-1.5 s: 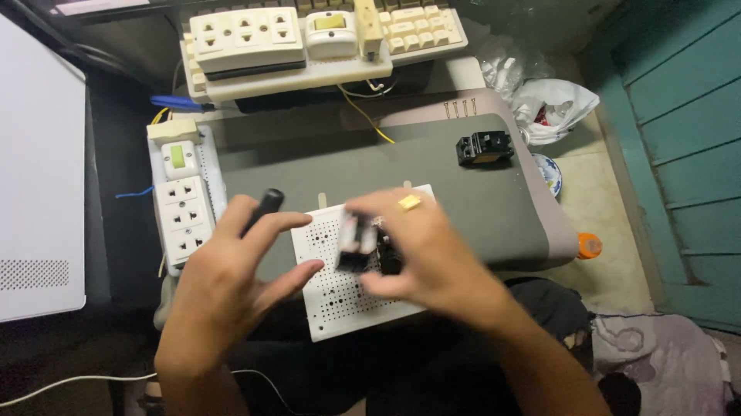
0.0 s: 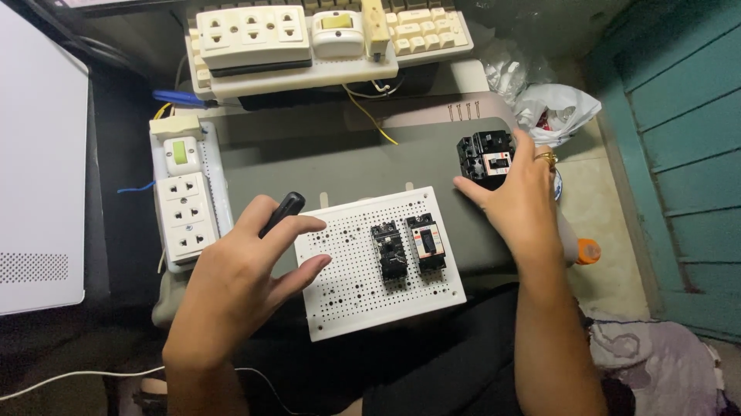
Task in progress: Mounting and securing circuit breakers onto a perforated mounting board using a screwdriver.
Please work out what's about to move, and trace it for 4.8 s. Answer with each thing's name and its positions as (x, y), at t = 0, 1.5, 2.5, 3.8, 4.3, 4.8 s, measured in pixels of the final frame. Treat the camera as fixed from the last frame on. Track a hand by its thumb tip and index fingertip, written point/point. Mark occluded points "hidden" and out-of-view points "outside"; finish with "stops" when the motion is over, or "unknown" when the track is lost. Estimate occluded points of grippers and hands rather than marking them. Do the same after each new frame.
black screwdriver: (282, 214) (296, 211) (387, 264) (390, 265) stops
white perforated mounting board: (377, 262) (364, 260) (346, 254) stops
all-black circuit breaker: (389, 252) (389, 252) (361, 233) hidden (362, 233) (366, 236)
left hand: (322, 259)/(314, 224) (312, 244)/(329, 197) (375, 282)/(379, 249) (387, 283)/(380, 265) (384, 290)/(381, 271) (387, 292)/(382, 275)
right hand: (459, 183)/(516, 131) (419, 288)/(395, 205) (385, 288)/(349, 226) (383, 286)/(347, 228) (389, 285)/(349, 224) (382, 282)/(350, 224)

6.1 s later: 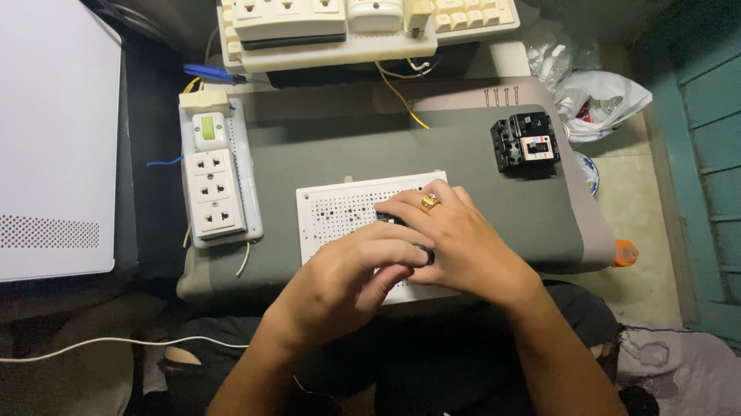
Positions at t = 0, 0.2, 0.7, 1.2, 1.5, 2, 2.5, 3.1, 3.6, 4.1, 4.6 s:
black screwdriver: (426, 255) (412, 243) (424, 255) (414, 243) (405, 249) (411, 251) (415, 253) (399, 247) stops
left hand: (409, 276)/(416, 259) (412, 276)/(413, 257) (415, 279)/(412, 259) (413, 278)/(411, 258) (411, 279)/(403, 256) (411, 276)/(401, 256) (406, 276)/(403, 256) (405, 274)/(399, 247) (405, 270)/(387, 248) (404, 260)/(386, 246) (396, 265)/(390, 239)

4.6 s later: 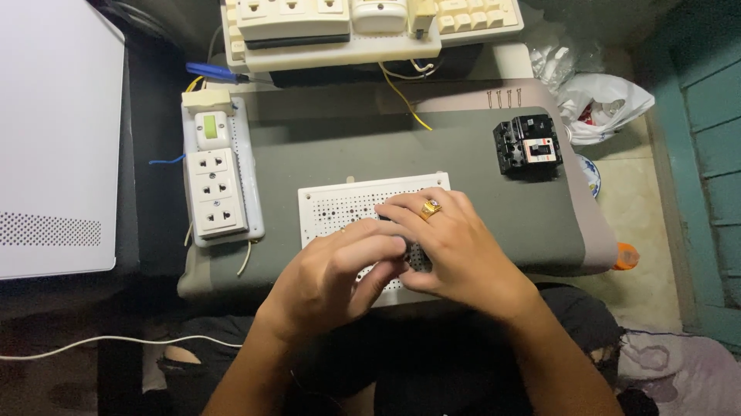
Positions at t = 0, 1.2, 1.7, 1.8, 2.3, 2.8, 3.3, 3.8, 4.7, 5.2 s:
right hand: (406, 276)/(378, 213) (403, 277)/(377, 211) (403, 282)/(375, 210) (403, 285)/(371, 213) (405, 277)/(376, 208) (402, 274)/(380, 212) (399, 277)/(380, 212) (396, 274)/(379, 212) (394, 266)/(396, 235) (397, 275)/(390, 232)

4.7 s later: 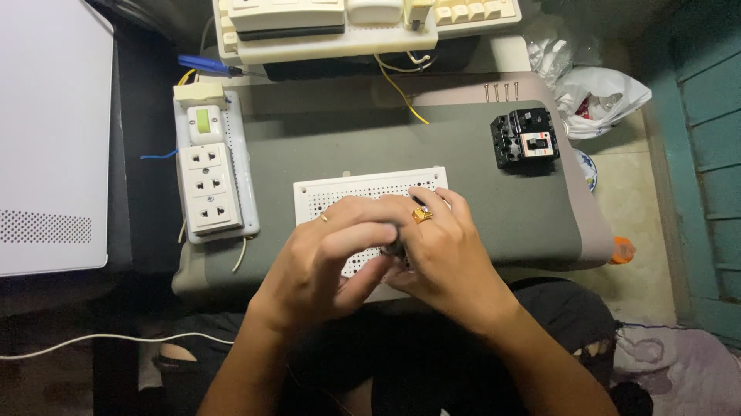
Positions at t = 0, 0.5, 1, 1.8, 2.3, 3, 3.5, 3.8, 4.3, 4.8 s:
black screwdriver: (393, 238) (398, 245) (398, 244) (316, 254) (311, 245) (313, 247) (324, 209) (337, 194) (362, 199) (362, 196)
white perforated mounting board: (373, 235) (373, 234) (373, 233) (375, 236) (375, 236) (375, 236) (375, 236) (372, 238) (363, 249) (364, 248)
all-black circuit breaker: hidden hidden (389, 221) (391, 229) (391, 229) (391, 229) (391, 229) (389, 232) (379, 245) (381, 244)
left hand: (397, 260)/(385, 234) (401, 262)/(387, 238) (402, 263)/(387, 241) (337, 269)/(251, 270) (338, 254)/(256, 261) (342, 256)/(265, 259) (349, 218)/(292, 211) (355, 209)/(311, 191) (376, 214)/(353, 195) (378, 215)/(351, 189)
right hand: (392, 262)/(394, 231) (396, 271)/(388, 227) (397, 268)/(374, 205) (439, 217)/(437, 212) (485, 92)/(504, 87) (482, 86)/(512, 73) (443, 201)/(445, 154) (400, 269)/(387, 202) (390, 288)/(379, 217) (391, 288)/(377, 215)

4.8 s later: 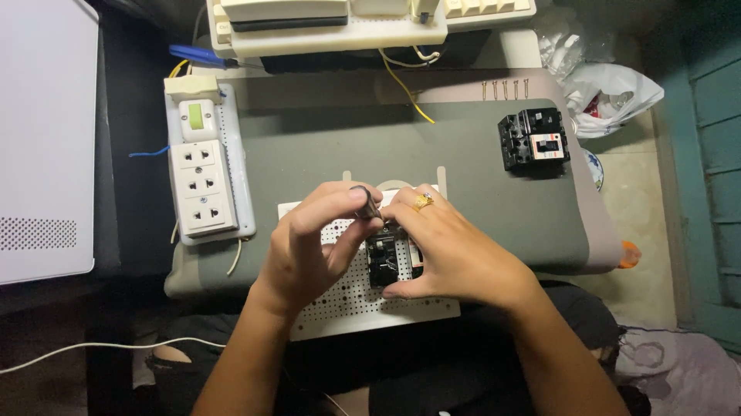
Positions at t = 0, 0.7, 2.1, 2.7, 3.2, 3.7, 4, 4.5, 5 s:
black screwdriver: (364, 203) (376, 207) (374, 213) (372, 221) (373, 222) (374, 220) (373, 223) (385, 230) (385, 223)
white perforated mounting board: (366, 260) (366, 264) (371, 267) (371, 268) (368, 267) (361, 266) (354, 272) (360, 266) (361, 268)
all-black circuit breaker: (383, 255) (384, 260) (388, 261) (389, 262) (386, 261) (378, 261) (372, 268) (378, 263) (380, 263)
left hand: (379, 222)/(352, 197) (387, 231)/(367, 196) (378, 232)/(362, 205) (384, 235)/(357, 210) (385, 235)/(363, 221) (377, 236)/(357, 218) (384, 237)/(360, 224) (385, 245)/(373, 231) (383, 242)/(372, 225)
right hand: (392, 295)/(379, 220) (391, 293)/(383, 223) (392, 295)/(382, 222) (392, 294)/(378, 219) (392, 294)/(379, 218) (385, 302)/(382, 223) (401, 255)/(379, 220) (390, 221)/(377, 217) (392, 219)/(369, 210)

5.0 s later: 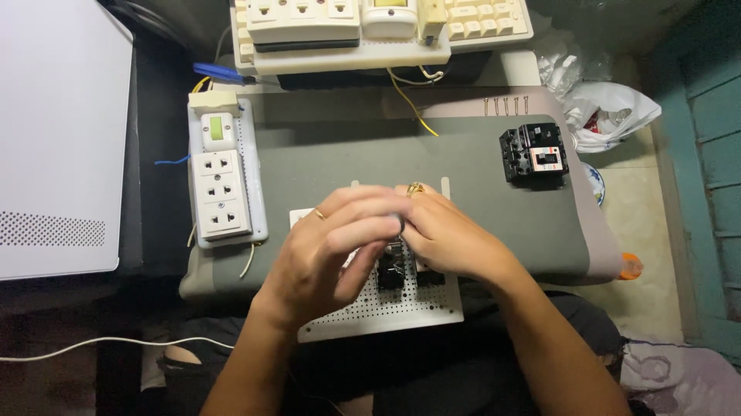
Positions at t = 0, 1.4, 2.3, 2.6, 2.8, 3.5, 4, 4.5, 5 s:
black screwdriver: (397, 223) (387, 226) (344, 230) (336, 228) (336, 229) (337, 232) (330, 230) (333, 219) (328, 221)
all-black circuit breaker: (391, 260) (390, 261) (392, 258) (392, 258) (392, 258) (392, 258) (392, 258) (391, 261) (548, 200)
long metal screw: hidden hidden (490, 101) hidden hidden hidden (477, 108) stops
left hand: (394, 242)/(386, 223) (398, 238)/(380, 230) (366, 238)/(309, 249) (363, 235)/(301, 245) (361, 236)/(298, 248) (365, 239)/(303, 250) (359, 237)/(295, 248) (358, 226)/(313, 219) (352, 225)/(290, 227)
right hand: (401, 224)/(379, 215) (408, 222)/(397, 226) (487, 119)/(494, 121) (492, 99)/(508, 93) (485, 103)/(513, 88) (484, 99)/(514, 84) (496, 90)/(529, 92) (395, 290)/(374, 231) (520, 204)/(583, 166)

